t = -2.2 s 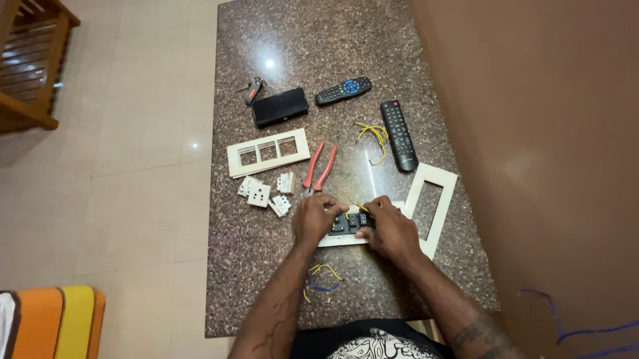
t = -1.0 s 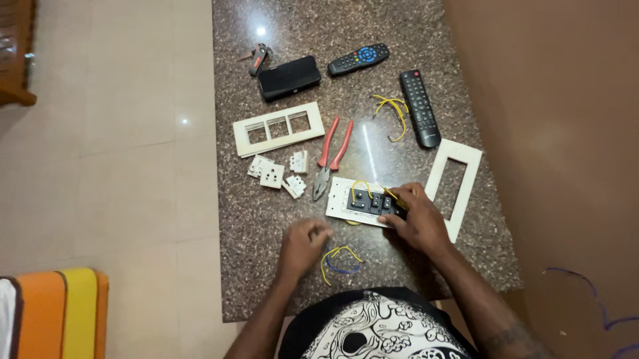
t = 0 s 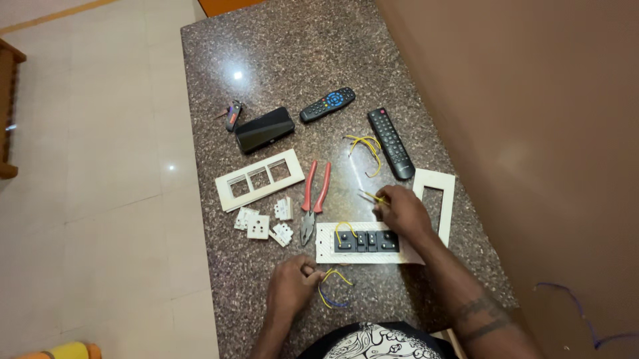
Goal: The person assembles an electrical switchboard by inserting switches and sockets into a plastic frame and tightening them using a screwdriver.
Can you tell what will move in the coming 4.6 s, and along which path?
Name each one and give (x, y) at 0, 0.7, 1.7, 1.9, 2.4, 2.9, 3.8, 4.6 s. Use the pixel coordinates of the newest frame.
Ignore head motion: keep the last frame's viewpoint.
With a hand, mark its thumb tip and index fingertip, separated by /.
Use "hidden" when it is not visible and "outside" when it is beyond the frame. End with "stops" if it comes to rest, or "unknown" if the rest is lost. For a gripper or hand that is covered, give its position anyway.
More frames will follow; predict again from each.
short yellow wire: (365, 144) (357, 126) (373, 182) (377, 182) (394, 180) (395, 218) (386, 224) (371, 214)
loose yellow wire pieces: (375, 158) (350, 125) (362, 171) (362, 172) (362, 202) stops
left hand: (322, 276)/(312, 267) (357, 228)/(349, 218) (354, 226)/(348, 220) (352, 228)/(347, 224) (349, 227)/(347, 223) (383, 241)/(388, 243) (382, 237)/(386, 245) (374, 214)/(372, 212)
right hand: (378, 207)/(381, 204) (366, 141)/(362, 136) (387, 186)/(387, 181) (391, 185)/(393, 180) (404, 193)/(407, 191) (393, 222)/(388, 225) (389, 223)/(389, 223) (377, 223)/(376, 216)

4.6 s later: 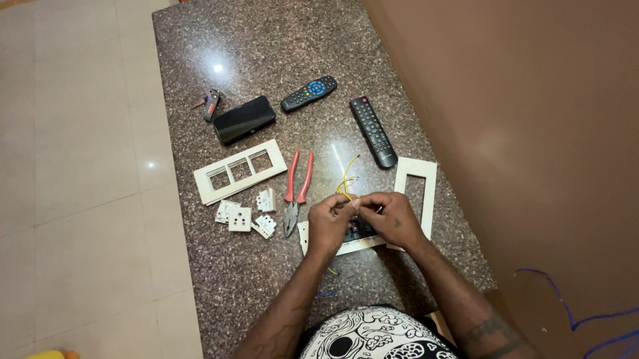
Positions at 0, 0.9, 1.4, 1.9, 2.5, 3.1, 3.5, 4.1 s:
yellow tester screwdriver: hidden (360, 198) (379, 190) (395, 210) (387, 210) (407, 234) (378, 256) (368, 253)
short yellow wire: (352, 200) (367, 219) (357, 220) (359, 221) (387, 212) (366, 203) (367, 195) (371, 196)
left hand: (357, 202)/(355, 200) (360, 212)/(359, 205) (363, 214)/(355, 210) (367, 218)/(363, 214) (369, 219)/(363, 212) (359, 208)/(354, 206) (356, 204)/(351, 204) (360, 213)/(354, 212)
right hand: (360, 211)/(359, 204) (367, 203)/(372, 193) (387, 201)/(386, 198) (399, 219)/(401, 210) (397, 218)/(397, 210) (410, 207)/(409, 209) (365, 228)/(369, 216) (368, 222)/(372, 233)

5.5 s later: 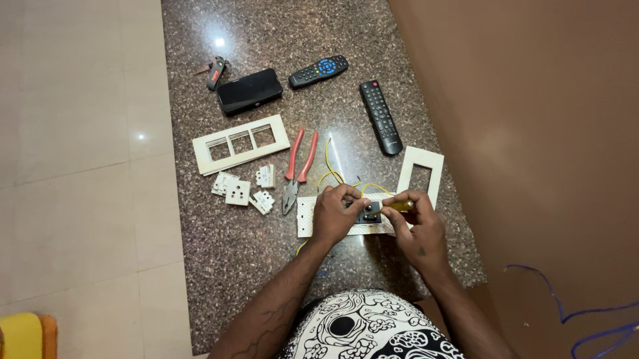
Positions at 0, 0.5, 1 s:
right hand: (386, 209)/(396, 199) (379, 208)/(394, 199) (363, 206)/(376, 201)

